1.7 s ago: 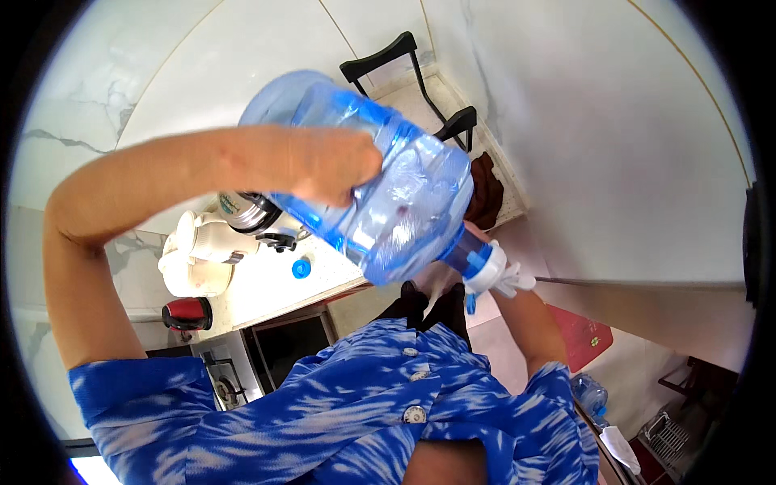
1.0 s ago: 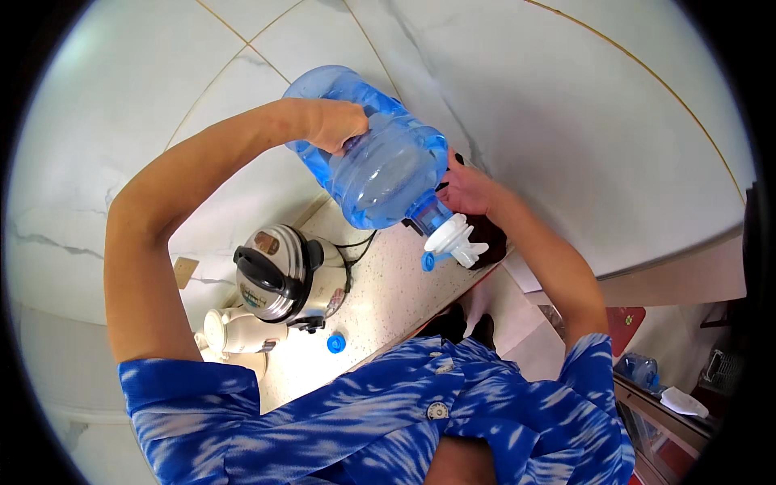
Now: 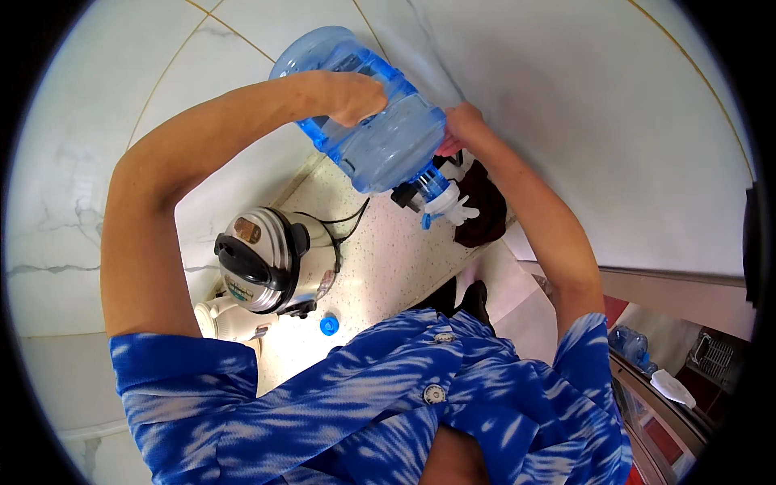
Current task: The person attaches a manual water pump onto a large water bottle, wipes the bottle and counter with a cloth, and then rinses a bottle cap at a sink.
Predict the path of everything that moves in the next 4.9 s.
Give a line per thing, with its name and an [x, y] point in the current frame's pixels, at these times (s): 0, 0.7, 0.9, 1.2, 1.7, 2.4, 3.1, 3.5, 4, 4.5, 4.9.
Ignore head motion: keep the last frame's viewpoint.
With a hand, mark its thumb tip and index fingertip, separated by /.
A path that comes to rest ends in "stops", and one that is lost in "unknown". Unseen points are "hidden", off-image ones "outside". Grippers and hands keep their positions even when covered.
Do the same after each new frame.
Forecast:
white dispenser pump tap: [449, 205] [457, 195] [455, 193] [454, 194] [453, 193] [451, 195] [448, 192] [443, 189] [442, 187] stops
dark brown cloth: [483, 209] [483, 209] [483, 209] [483, 209] [483, 209] [483, 209] [483, 209] [483, 209] [501, 231] [501, 236] [490, 219]
right hand: [444, 114]/[438, 132] [457, 104]/[460, 125] [476, 137]/[470, 159] [469, 178]/[457, 189] [459, 187]/[445, 186] [484, 190]/[466, 200] [493, 195]/[474, 202] [486, 199]/[475, 203] [467, 207]/[478, 197] [476, 171]/[465, 178] [489, 180]/[482, 187]

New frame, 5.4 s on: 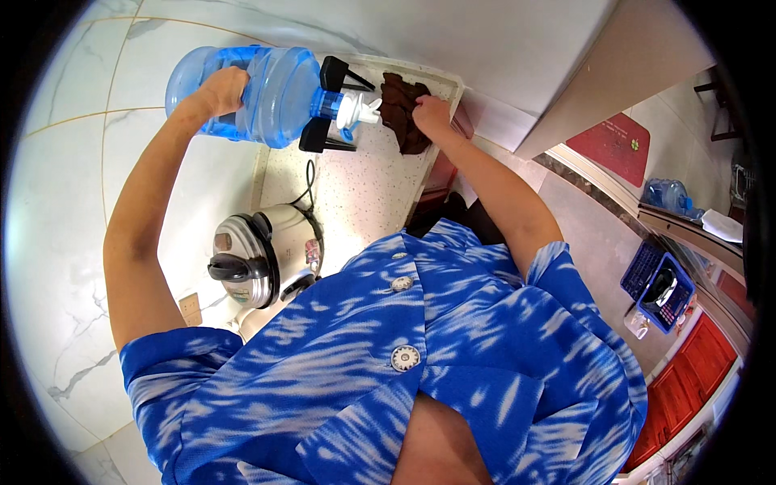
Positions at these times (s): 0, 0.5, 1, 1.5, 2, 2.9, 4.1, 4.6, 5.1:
large blue water bottle: [249, 95] [248, 95] [248, 98] [249, 94] [243, 97] [243, 102] [268, 102] [256, 101] [230, 126]
white dispenser pump tap: [356, 113] [358, 111] [355, 113] [360, 110] [362, 115] [373, 113] [373, 102] [379, 113] [362, 92]
dark brown cloth: [404, 114] [398, 123] [395, 128] [397, 134] stops
left hand: [236, 100]/[238, 91] [238, 101]/[239, 91] [236, 103]/[237, 93] [238, 97]/[239, 89] [238, 104]/[246, 93] [241, 93]/[244, 83] [251, 86]/[252, 75] [256, 94]/[257, 84] [230, 110]/[232, 101]
right hand: [420, 103]/[417, 100] [417, 109]/[416, 109] [399, 98]/[395, 104] [358, 74]/[366, 85] [326, 51]/[345, 55] [339, 124]/[358, 110] [341, 105]/[357, 94] [347, 121]/[359, 103] [327, 111]/[343, 90]

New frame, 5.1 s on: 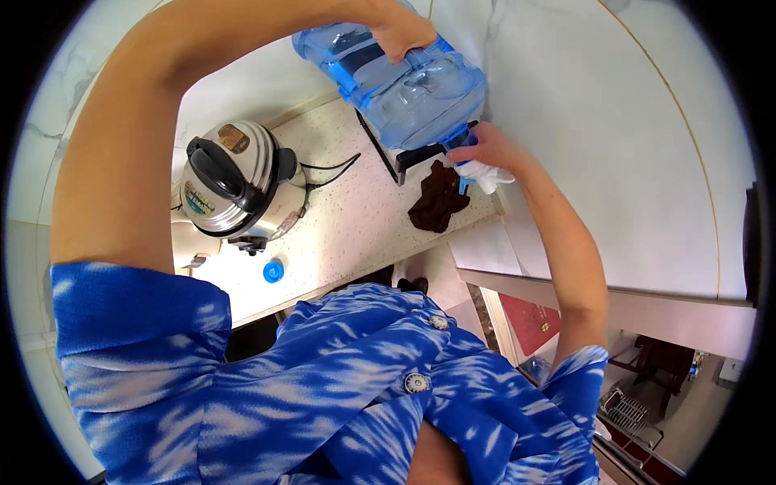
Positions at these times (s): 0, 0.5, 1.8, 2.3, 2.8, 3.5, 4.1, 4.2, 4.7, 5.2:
large blue water bottle: [398, 79] [360, 129] [344, 218] [345, 225] [347, 237] [340, 238] [337, 247] [340, 246] [349, 235] [350, 236]
white dispenser pump tap: [483, 173] [539, 111] [326, 179] [310, 190] [308, 182] [311, 181] [312, 169] [314, 164] [318, 173] [315, 171]
left hand: [394, 60]/[399, 56] [333, 97]/[322, 91] [334, 233]/[327, 207] [287, 254]/[284, 218] [337, 247]/[314, 175] [351, 224]/[345, 177] [353, 217]/[340, 168] [352, 213]/[337, 162] [357, 217]/[346, 163] [362, 213]/[342, 164]
right hand: [451, 157]/[466, 152] [503, 131]/[508, 117] [314, 213]/[320, 165] [350, 192]/[289, 179] [332, 222]/[289, 165] [318, 212]/[307, 184] [298, 195]/[299, 164] [295, 189]/[302, 157] [345, 179]/[327, 124] [319, 216]/[298, 176]

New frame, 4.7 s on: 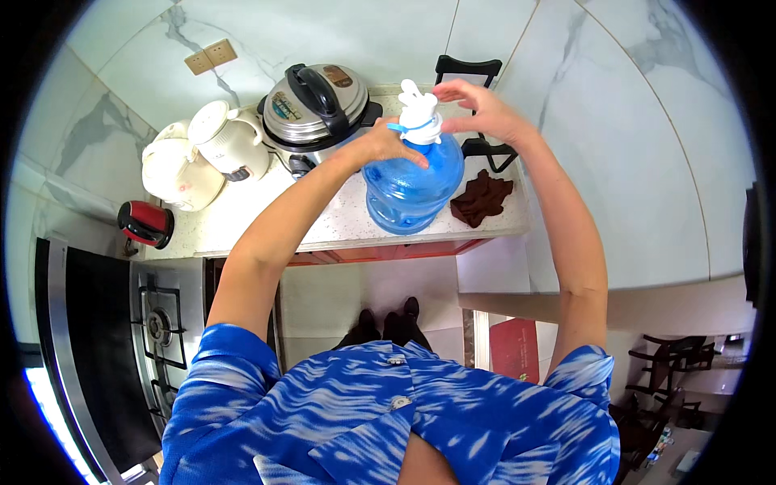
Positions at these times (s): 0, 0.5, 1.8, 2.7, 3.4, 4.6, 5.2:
left hand: [425, 169]/[425, 130] [430, 167]/[422, 128] [435, 158]/[415, 102] [434, 163]/[421, 116] [448, 142]/[407, 92] [438, 144]/[424, 106] [433, 171]/[401, 104]
right hand: [441, 124]/[435, 86] [404, 148]/[395, 115] [411, 113]/[418, 105] [422, 130]/[407, 88] [404, 101]/[409, 90] [411, 101]/[413, 80] [435, 120]/[442, 51]

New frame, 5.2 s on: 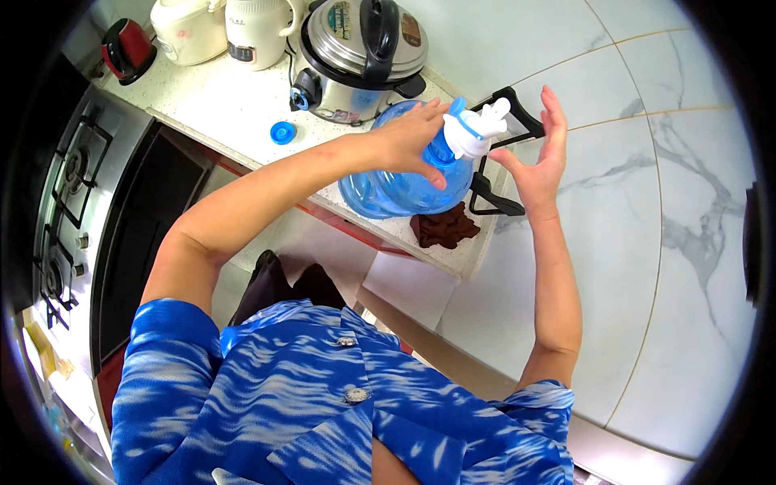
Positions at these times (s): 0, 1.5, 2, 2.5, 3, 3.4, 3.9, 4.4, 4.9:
white dispenser pump tap: [473, 129] [480, 143] [487, 145] [475, 142] [468, 153] [473, 155] [483, 154] [473, 145] [456, 147]
left hand: [438, 183]/[458, 103] [456, 172]/[452, 142] [457, 173]/[453, 144] [451, 182]/[468, 127] [454, 172]/[461, 136] [455, 173]/[459, 141] [458, 173]/[461, 146] [460, 173]/[456, 140] [460, 188]/[462, 129]
right hand: [486, 147]/[542, 97] [506, 132]/[494, 126] [506, 164]/[494, 144] [499, 171]/[471, 107] [491, 141]/[476, 123] [491, 140]/[477, 123] [499, 167]/[481, 128] [489, 173]/[482, 138] [487, 163]/[446, 108]

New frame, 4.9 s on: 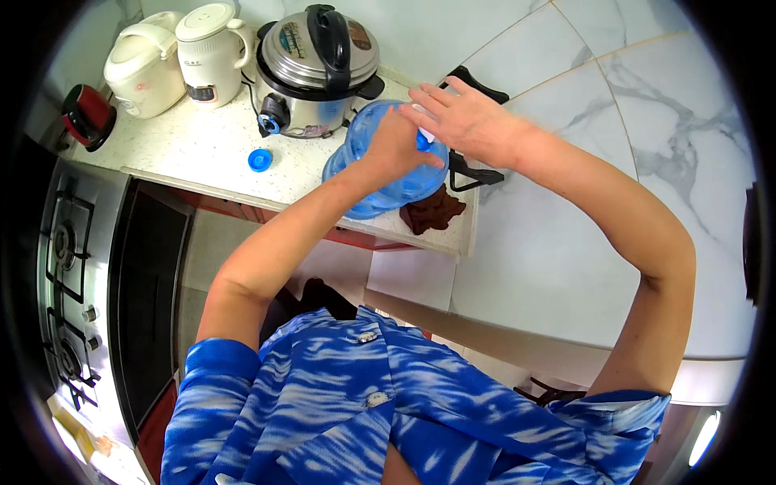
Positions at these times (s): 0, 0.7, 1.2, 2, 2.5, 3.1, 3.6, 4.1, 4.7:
large blue water bottle: [386, 164] [386, 164] [386, 164] [381, 162] [390, 154] [413, 178] [371, 186] [363, 188] [349, 171]
white dispenser pump tap: [428, 133] [426, 129] [425, 126] [438, 122] [428, 125] [491, 181] [440, 192] [419, 202] [401, 188]
left hand: [440, 170]/[429, 116] [429, 158]/[425, 129] [387, 134]/[385, 98] [342, 178]/[330, 167] [361, 161]/[369, 144] [368, 177]/[373, 168] [348, 183]/[345, 179] [352, 186]/[344, 181] [367, 171]/[358, 161]
right hand: [459, 141]/[412, 101] [446, 134]/[430, 104] [451, 142]/[411, 96] [409, 145]/[444, 122] [398, 135]/[436, 116] [479, 182]/[485, 169] [461, 239]/[448, 197] [432, 208]/[429, 190] [416, 200]/[410, 183]

